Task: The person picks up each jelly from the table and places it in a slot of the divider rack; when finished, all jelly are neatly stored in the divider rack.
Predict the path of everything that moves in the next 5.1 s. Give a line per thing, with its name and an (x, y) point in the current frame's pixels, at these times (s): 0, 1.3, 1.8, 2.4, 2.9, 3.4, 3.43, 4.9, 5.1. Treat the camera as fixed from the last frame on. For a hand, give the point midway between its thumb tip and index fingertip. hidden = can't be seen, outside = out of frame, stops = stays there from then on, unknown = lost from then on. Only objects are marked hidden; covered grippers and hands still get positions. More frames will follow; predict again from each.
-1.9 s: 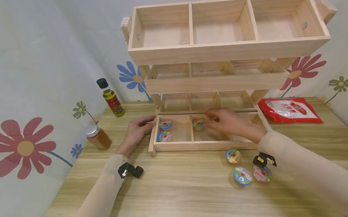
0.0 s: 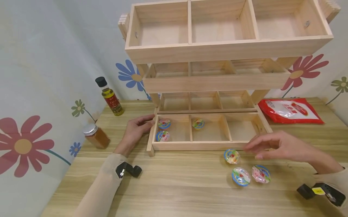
pink jelly cup: (261, 174) (261, 174) (258, 173) (257, 172) (255, 165) (255, 161) (255, 161) (227, 136) (220, 136)
right hand: (246, 152) (255, 170) (254, 171) (252, 171) (250, 164) (249, 159) (249, 159) (222, 136) (215, 136)

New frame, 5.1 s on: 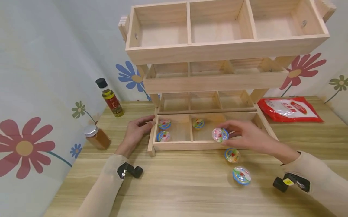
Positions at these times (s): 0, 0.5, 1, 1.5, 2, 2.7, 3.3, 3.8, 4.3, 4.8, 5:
pink jelly cup: (220, 135) (212, 131) (205, 130) (203, 133) (201, 134) stops
right hand: (215, 135) (206, 132) (200, 131) (198, 132) (197, 133) (197, 135) (210, 127) (224, 129) (229, 140) (228, 147) (229, 149)

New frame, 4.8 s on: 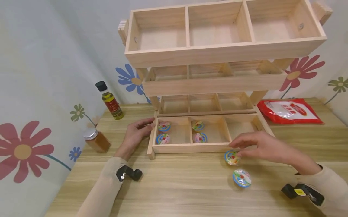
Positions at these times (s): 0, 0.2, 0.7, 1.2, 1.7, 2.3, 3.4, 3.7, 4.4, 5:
yellow jelly cup: (232, 158) (232, 158) (232, 158) (232, 158) (232, 156) (232, 155) (236, 127) (235, 124) (233, 119) (234, 121)
right hand: (228, 150) (229, 151) (226, 156) (224, 159) (224, 157) (224, 155) (230, 130) (229, 126) (227, 119) (228, 122)

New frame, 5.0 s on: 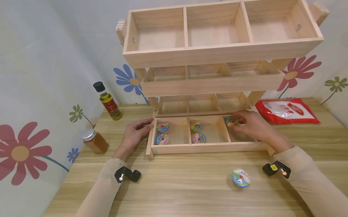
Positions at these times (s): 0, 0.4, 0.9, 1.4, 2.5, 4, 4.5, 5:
right hand: (227, 122) (225, 122) (225, 123) (225, 122) (231, 128) (234, 165) (235, 173) (235, 176)

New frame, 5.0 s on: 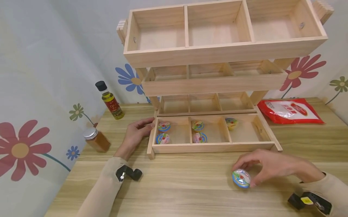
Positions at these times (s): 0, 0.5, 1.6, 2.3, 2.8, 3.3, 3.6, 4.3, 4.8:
jelly cup with blue and white lid: (241, 178) (239, 176) (238, 146) (237, 129) (237, 130) (236, 132) (236, 133) stops
right hand: (236, 176) (234, 175) (232, 145) (232, 129) (232, 130) (232, 132) stops

